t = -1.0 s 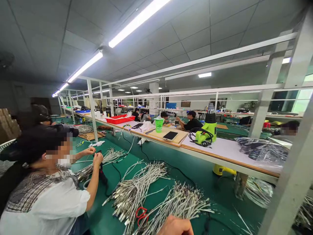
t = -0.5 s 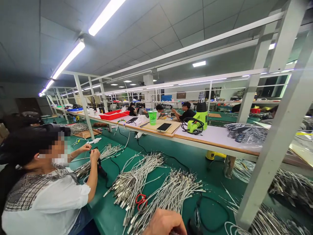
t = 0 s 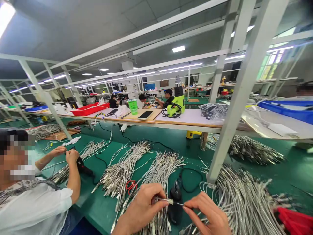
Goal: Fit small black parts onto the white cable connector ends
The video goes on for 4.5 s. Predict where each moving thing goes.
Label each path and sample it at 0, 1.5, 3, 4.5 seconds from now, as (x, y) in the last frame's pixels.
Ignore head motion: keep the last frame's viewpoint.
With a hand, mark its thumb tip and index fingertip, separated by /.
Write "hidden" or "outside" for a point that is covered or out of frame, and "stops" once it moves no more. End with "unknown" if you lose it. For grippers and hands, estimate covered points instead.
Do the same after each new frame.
white cable with metal connector: (170, 202) (175, 186) (176, 184) (174, 188)
left hand: (166, 202)/(164, 205) (171, 181)/(166, 191) (172, 180)/(169, 187) (171, 185)/(169, 188)
right hand: (187, 206)/(186, 209) (186, 185)/(186, 195) (186, 186)/(186, 190) (185, 189)/(185, 195)

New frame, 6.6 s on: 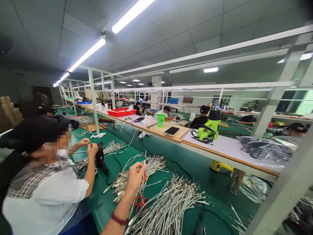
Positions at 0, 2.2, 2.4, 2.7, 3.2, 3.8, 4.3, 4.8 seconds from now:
left hand: (148, 163)/(145, 170) outside outside outside unknown

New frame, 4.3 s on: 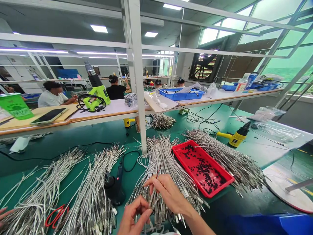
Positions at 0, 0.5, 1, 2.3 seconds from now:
left hand: (151, 208)/(149, 217) (150, 202)/(154, 202) (149, 200)/(152, 208) (149, 191)/(153, 204)
right hand: (153, 178)/(145, 188) (151, 178)/(142, 190) (150, 180)/(150, 191) (149, 189)/(151, 190)

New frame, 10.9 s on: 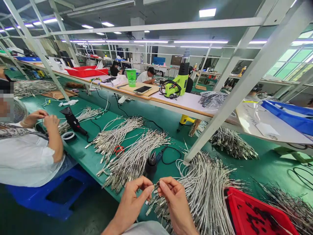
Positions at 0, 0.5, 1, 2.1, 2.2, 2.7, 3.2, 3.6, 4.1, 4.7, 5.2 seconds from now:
white cable with metal connector: (156, 186) (155, 187) (154, 188) (152, 191) (152, 191) (150, 190) (146, 191) (138, 175) (140, 162) (146, 152) (147, 153)
left hand: (153, 185)/(153, 195) (154, 186)/(154, 196) (154, 190)/(153, 196) (151, 191)/(150, 202) (151, 191)/(150, 202) (149, 192)/(150, 204) (144, 192)/(142, 203) (134, 178)/(134, 182) (136, 161)/(136, 165) (143, 149)/(139, 155) (144, 150)/(139, 154)
right hand: (160, 181)/(158, 182) (158, 183)/(157, 184) (155, 186)/(155, 187) (157, 182)/(164, 167) (157, 183)/(161, 169) (153, 186)/(156, 176) (160, 181)/(162, 168) (159, 179)/(156, 161) (150, 166)/(146, 167) (154, 154)/(153, 157) (155, 155)/(154, 159)

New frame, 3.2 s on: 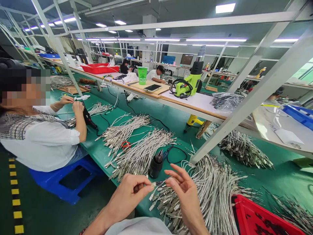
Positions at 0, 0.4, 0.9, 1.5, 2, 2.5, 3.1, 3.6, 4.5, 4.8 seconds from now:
white cable with metal connector: (156, 185) (151, 168) (150, 157) (155, 149) (156, 150) stops
left hand: (153, 186)/(151, 196) (148, 170)/(146, 174) (146, 156)/(146, 159) (153, 145)/(149, 151) (153, 146)/(148, 150) (154, 148)/(151, 151) stops
right hand: (170, 178)/(171, 166) (171, 174)/(168, 157) (160, 161)/(155, 162) (163, 151)/(162, 154) (163, 152)/(162, 156) stops

